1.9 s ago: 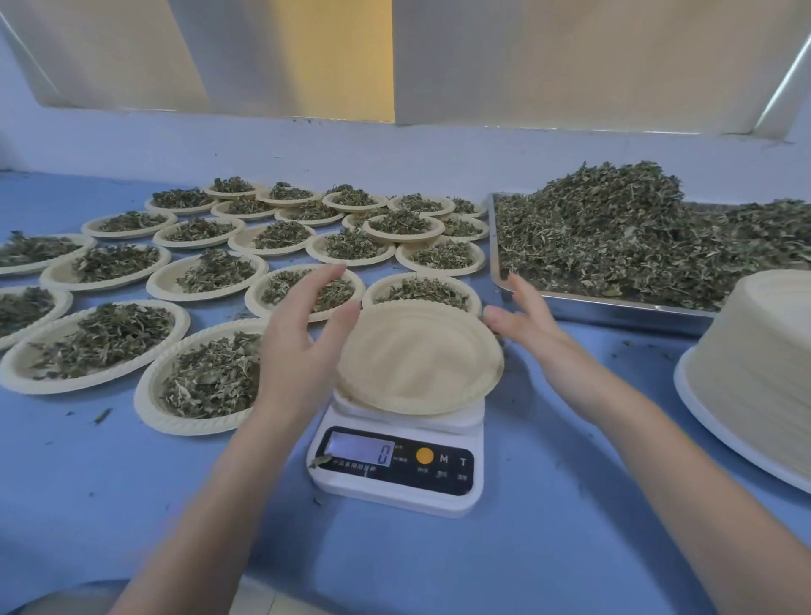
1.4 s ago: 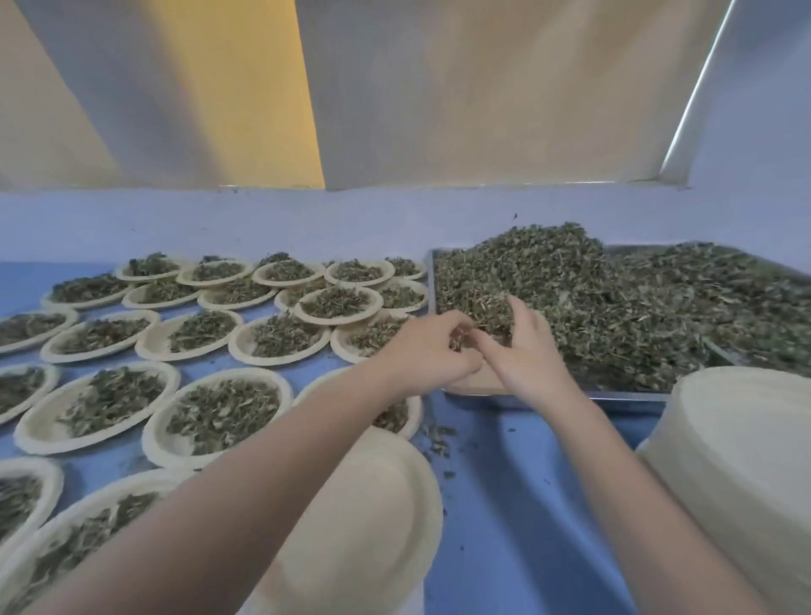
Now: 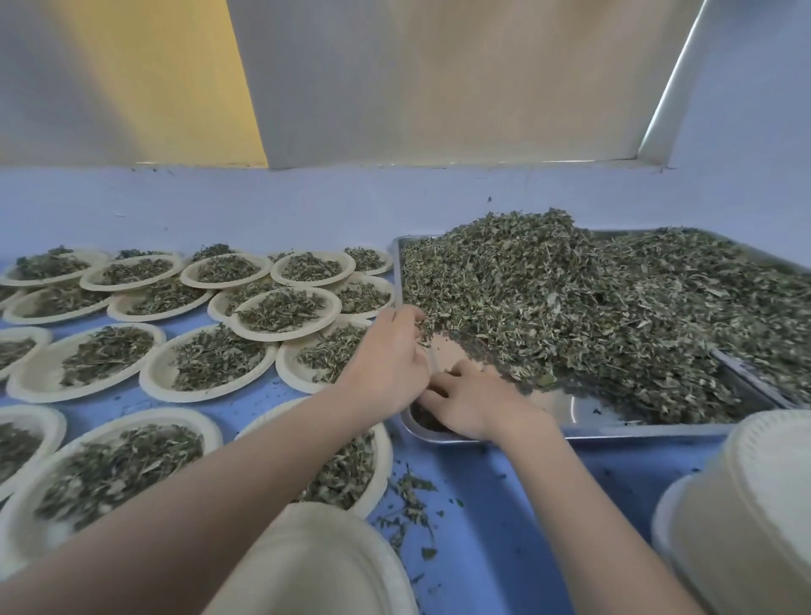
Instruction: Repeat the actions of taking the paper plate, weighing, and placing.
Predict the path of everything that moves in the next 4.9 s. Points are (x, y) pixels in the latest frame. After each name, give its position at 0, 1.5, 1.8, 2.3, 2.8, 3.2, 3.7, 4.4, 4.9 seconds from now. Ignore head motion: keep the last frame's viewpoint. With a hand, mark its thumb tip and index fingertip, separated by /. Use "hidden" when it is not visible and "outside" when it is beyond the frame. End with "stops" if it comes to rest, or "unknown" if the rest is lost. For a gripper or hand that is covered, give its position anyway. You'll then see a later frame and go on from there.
handful of dried leaves: hidden (399, 343) (266, 566) outside stops
left hand: (410, 346)/(426, 304) (290, 373)/(299, 385) (165, 456)/(190, 455) (106, 584)/(140, 547) (202, 561)/(221, 532) (280, 493)/(301, 463) (332, 440)/(347, 417) (173, 490)/(209, 463) (120, 559)/(151, 505)
right hand: (418, 390)/(421, 390) (404, 309)/(379, 318) (214, 509)/(205, 532) outside/(183, 502) outside/(225, 494) (396, 400)/(393, 368) (447, 401)/(442, 396) (250, 570)/(226, 528) (279, 561)/(245, 470)

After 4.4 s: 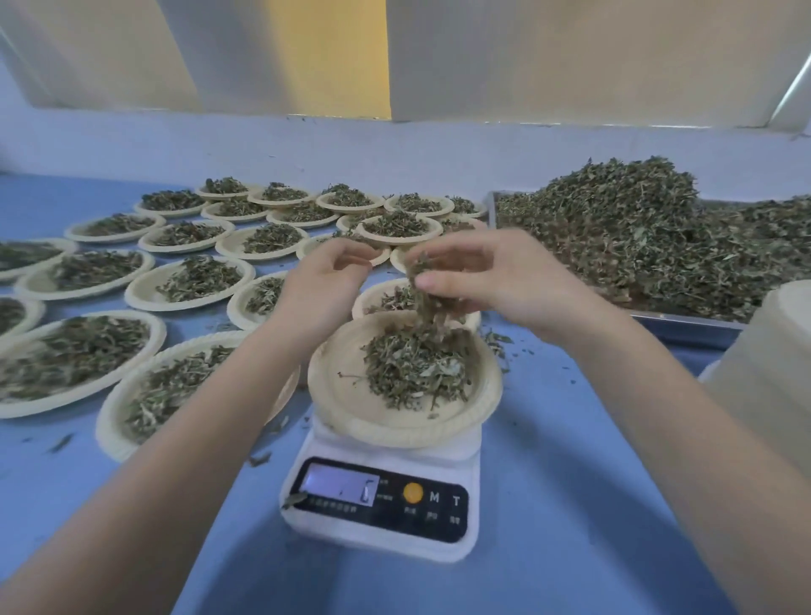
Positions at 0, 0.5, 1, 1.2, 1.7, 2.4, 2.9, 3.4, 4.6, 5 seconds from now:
beige paper plate: (404, 379) (404, 379) (404, 379) (404, 379) (404, 379) (404, 379) (404, 379) (412, 376) (327, 204) (324, 211)
handful of dried leaves: (418, 364) (418, 364) (418, 364) (418, 364) (418, 364) (418, 364) (418, 364) (411, 363) (325, 200) (325, 206)
left hand: (357, 264)/(381, 250) (332, 287)/(342, 273) (345, 298)/(347, 284) (347, 301)/(346, 286) (337, 311)/(345, 303) (345, 305)/(352, 291) (348, 308)/(352, 291) (339, 325)/(342, 298) (247, 189)/(243, 178) unknown
right hand: (416, 280)/(403, 260) (439, 263)/(412, 239) (463, 266)/(451, 248) (464, 268)/(454, 248) (469, 271)/(467, 257) (527, 299)/(541, 303) (510, 272)/(521, 288) (482, 303)/(482, 291) (343, 208)/(356, 210) unknown

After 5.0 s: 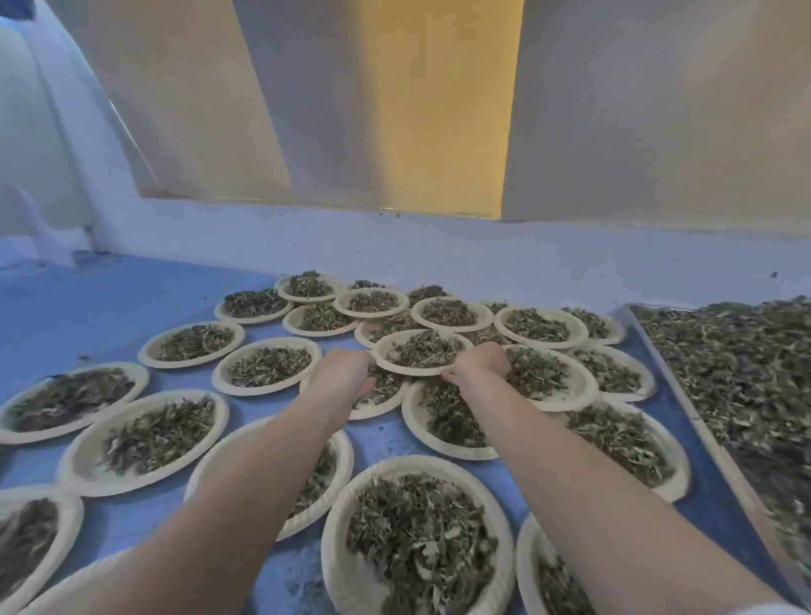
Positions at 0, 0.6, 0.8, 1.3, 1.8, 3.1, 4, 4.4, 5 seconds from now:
beige paper plate: (430, 341) (427, 361) stops
handful of dried leaves: (432, 337) (432, 353) stops

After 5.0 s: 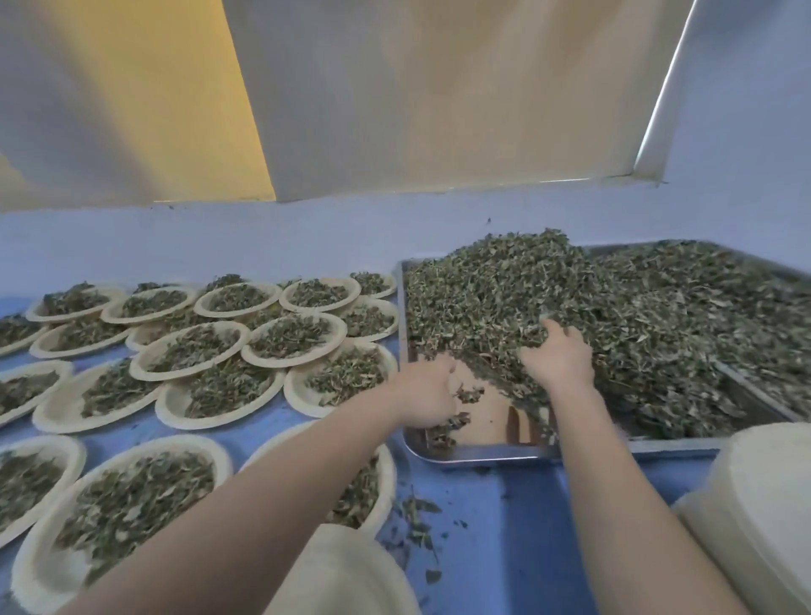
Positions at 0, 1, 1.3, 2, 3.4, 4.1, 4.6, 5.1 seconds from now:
beige paper plate: (329, 590) (329, 590) (329, 590) (329, 590) (311, 537) (131, 373) (103, 361) (78, 351)
handful of dried leaves: hidden (477, 363) (468, 358) outside (303, 554) (123, 368) (97, 356) (76, 346)
left hand: (442, 397)/(451, 362) (444, 371)/(428, 358) (413, 372)/(407, 380) outside/(96, 596) outside/(111, 585) outside unknown
right hand: (521, 346)/(548, 320) (489, 341)/(489, 332) (462, 335)/(457, 328) outside (343, 560)/(361, 472) (109, 389)/(119, 388) unknown

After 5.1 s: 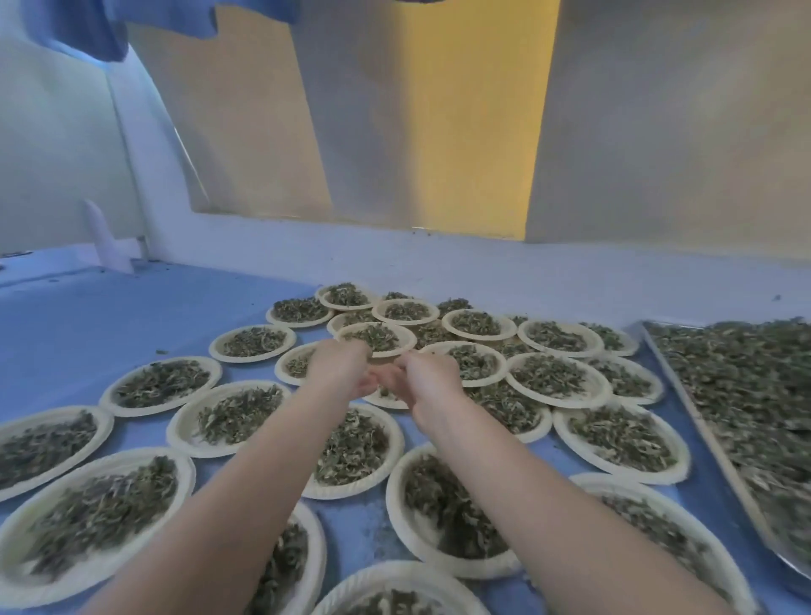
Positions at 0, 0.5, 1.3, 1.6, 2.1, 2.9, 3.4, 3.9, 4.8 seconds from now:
left hand: (365, 357)/(369, 358) outside outside outside outside outside/(564, 557) outside outside (757, 473)/(765, 442)
right hand: (394, 368)/(395, 363) outside outside outside outside outside/(793, 595) outside/(810, 572) outside (762, 527)/(745, 521)

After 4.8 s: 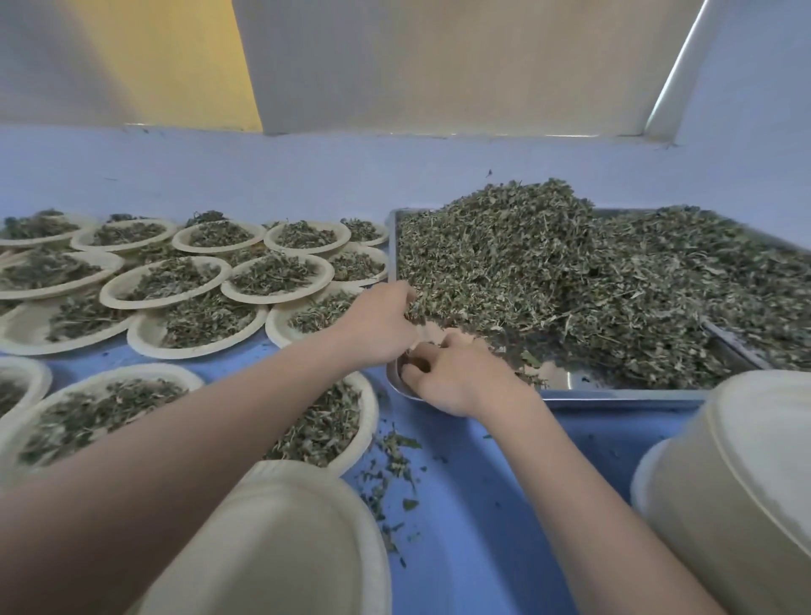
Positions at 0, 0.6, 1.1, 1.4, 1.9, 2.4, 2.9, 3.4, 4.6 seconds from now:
handful of dried leaves: hidden (440, 321) (410, 270) (289, 397) outside stops
left hand: (393, 319)/(412, 291) (393, 325)/(396, 310) (372, 280)/(419, 293) (205, 366)/(273, 397) (12, 551)/(130, 499) (18, 589)/(110, 546) outside/(21, 533) (283, 405)/(295, 367) (273, 392)/(295, 380)
right hand: (405, 363)/(409, 362) (456, 291)/(454, 308) (407, 233)/(387, 238) (276, 329)/(260, 346) (147, 568)/(168, 457) (262, 525)/(254, 401) (281, 496)/(285, 392) (413, 336)/(416, 303) (409, 332)/(418, 345)

